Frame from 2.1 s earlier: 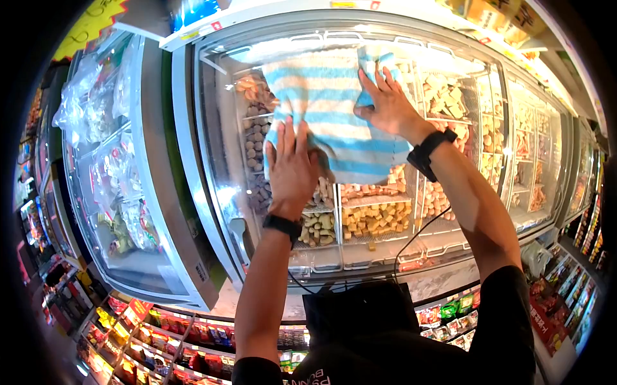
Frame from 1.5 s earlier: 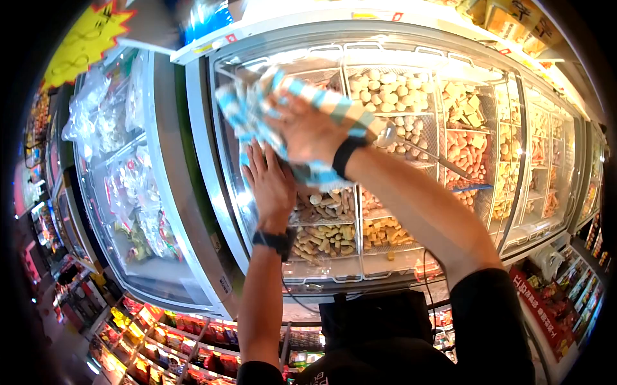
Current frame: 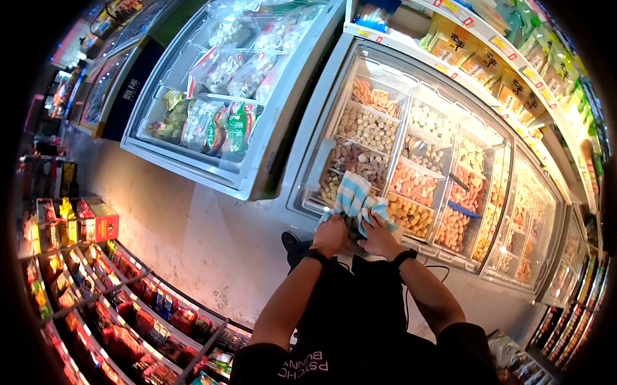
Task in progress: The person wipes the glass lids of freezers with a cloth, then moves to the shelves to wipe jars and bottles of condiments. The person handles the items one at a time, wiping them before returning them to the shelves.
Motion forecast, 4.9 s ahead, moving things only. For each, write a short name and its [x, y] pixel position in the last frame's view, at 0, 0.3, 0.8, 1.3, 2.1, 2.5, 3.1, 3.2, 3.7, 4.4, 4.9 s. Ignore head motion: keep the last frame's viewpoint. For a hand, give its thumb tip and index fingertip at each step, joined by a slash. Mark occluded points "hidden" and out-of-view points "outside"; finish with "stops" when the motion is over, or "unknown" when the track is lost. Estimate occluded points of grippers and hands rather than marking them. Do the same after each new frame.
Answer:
blue and white striped cloth: [362, 204] [297, 234] [189, 154] [215, 147] [201, 125] [216, 109] [266, 45] [268, 42] [245, 79] [253, 62] [261, 51]
left hand: [342, 230]/[339, 225] [281, 231]/[278, 228] [181, 180]/[178, 163] [209, 178]/[204, 159] [185, 142]/[191, 126] [201, 133]/[208, 110] [258, 63]/[261, 40] [262, 59]/[265, 38] [231, 102]/[240, 87] [241, 87]/[248, 68] [255, 80]/[258, 56]
right hand: [358, 239]/[362, 218] [303, 246]/[310, 239] [205, 159]/[208, 147] [219, 177]/[213, 155] [193, 153]/[199, 131] [219, 131]/[220, 112] [277, 48]/[283, 39] [280, 44]/[283, 34] [244, 86]/[252, 77] [257, 70]/[263, 62] [263, 55]/[269, 45]

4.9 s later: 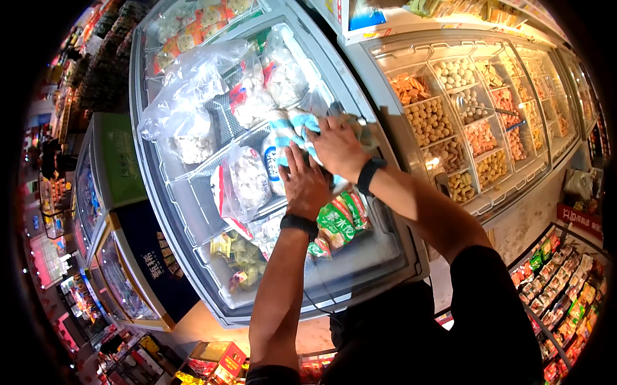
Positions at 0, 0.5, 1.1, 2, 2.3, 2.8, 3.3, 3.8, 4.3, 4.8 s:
blue and white striped cloth: [307, 140] [315, 142] [334, 188] [351, 211] [374, 241] [386, 263] [421, 272] [491, 236] [525, 244] [572, 225]
left hand: [338, 178]/[307, 147] [343, 185]/[309, 152] [357, 228]/[340, 204] [368, 248]/[355, 225] [376, 274]/[369, 254] [382, 282]/[379, 261] [412, 278]/[411, 267] [466, 254]/[459, 252] [534, 240]/[532, 236] [579, 222]/[574, 223]
right hand: [321, 144]/[311, 126] [329, 150]/[321, 132] [343, 200]/[340, 180] [369, 223]/[365, 205] [390, 261]/[386, 240] [402, 288]/[400, 273] [429, 287]/[426, 276] [500, 247]/[503, 237] [522, 248]/[520, 246] [564, 233]/[571, 229]

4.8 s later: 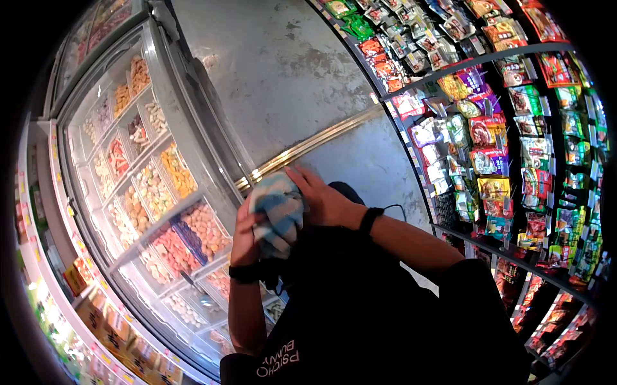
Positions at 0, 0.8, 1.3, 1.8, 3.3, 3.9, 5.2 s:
blue and white striped cloth: [278, 212] outside outside hidden hidden hidden hidden
left hand: [264, 212]/[271, 186] outside outside unknown
right hand: [300, 212]/[288, 171] outside outside unknown

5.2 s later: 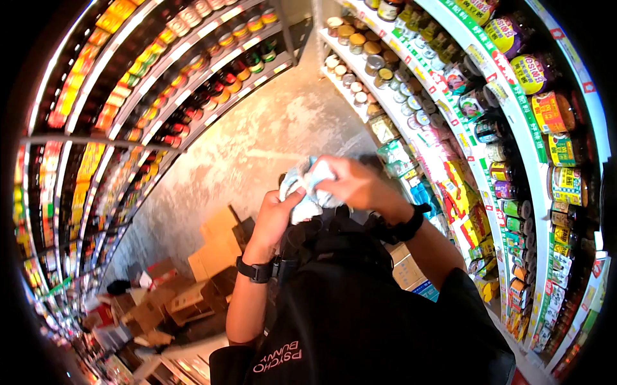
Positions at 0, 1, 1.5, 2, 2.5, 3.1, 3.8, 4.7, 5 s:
blue and white striped cloth: [308, 190] [260, 36] [268, 2] outside outside [278, 1] [275, 7] [273, 9] [283, 15]
left hand: [301, 187]/[309, 190] [256, 29]/[262, 35] [261, 2]/[258, 11] outside outside [274, 3]/outside [263, 5]/[272, 3] [267, 3]/[273, 3] [280, 8]/[288, 2]
right hand: [318, 182]/[316, 171] [273, 25]/[281, 31] outside outside outside [274, 5]/outside [281, 12]/[289, 5] [279, 18]/[289, 12] [283, 28]/[293, 23]

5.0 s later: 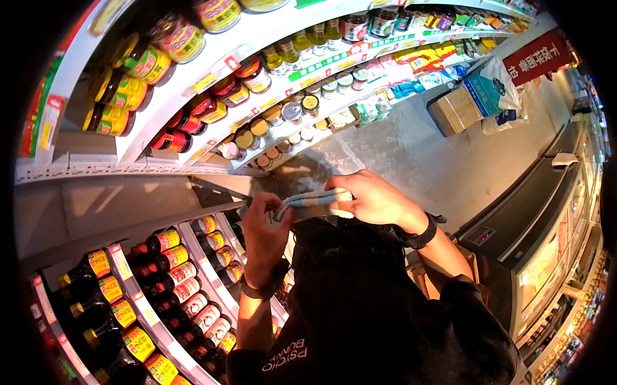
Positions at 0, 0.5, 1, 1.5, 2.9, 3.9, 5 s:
blue and white striped cloth: [311, 203] [353, 176] [335, 125] [341, 127] [296, 154] [220, 211] [272, 162]
left hand: [289, 208]/[283, 196] [330, 191]/[323, 181] [308, 104]/[313, 95] [298, 99]/[299, 97] [237, 171]/[235, 158] [234, 179]/[246, 164] [246, 148]/[253, 134]
right hand: [340, 204]/[332, 190] [376, 181]/[369, 164] [356, 164]/[355, 162] [372, 138]/[365, 133] [349, 117]/[344, 110] [172, 213]/[163, 194] [326, 130]/[333, 121]

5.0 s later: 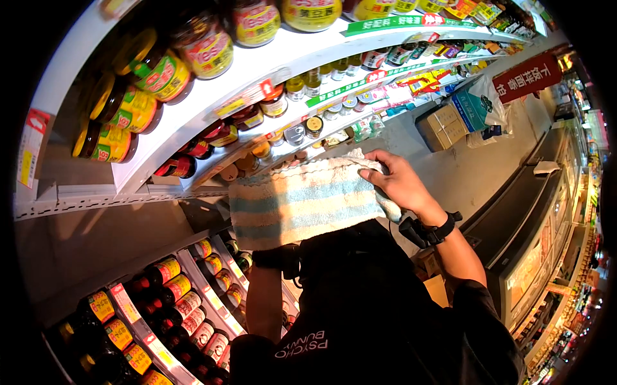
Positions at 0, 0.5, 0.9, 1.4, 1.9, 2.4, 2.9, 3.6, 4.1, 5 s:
blue and white striped cloth: [307, 202] [377, 190] [384, 175] [371, 154] [375, 159] [360, 164] [347, 166] [330, 185] [312, 228] [280, 247]
left hand: [281, 188]/[283, 169] [377, 182]/[360, 166] [387, 175]/[377, 156] [385, 156]/[379, 136] [391, 160]/[385, 147] [366, 166]/[362, 161] [355, 167]/[351, 162] [335, 188]/[329, 187] [314, 225]/[312, 228] [276, 245]/[277, 246]
right hand: [362, 171]/[365, 160] [413, 167]/[409, 154] [410, 151]/[408, 143] [404, 147]/[404, 141] [396, 146]/[397, 142] [373, 156]/[373, 153] [357, 160]/[358, 155] [345, 165]/[342, 158] [312, 195]/[308, 188] [259, 194]/[253, 190]

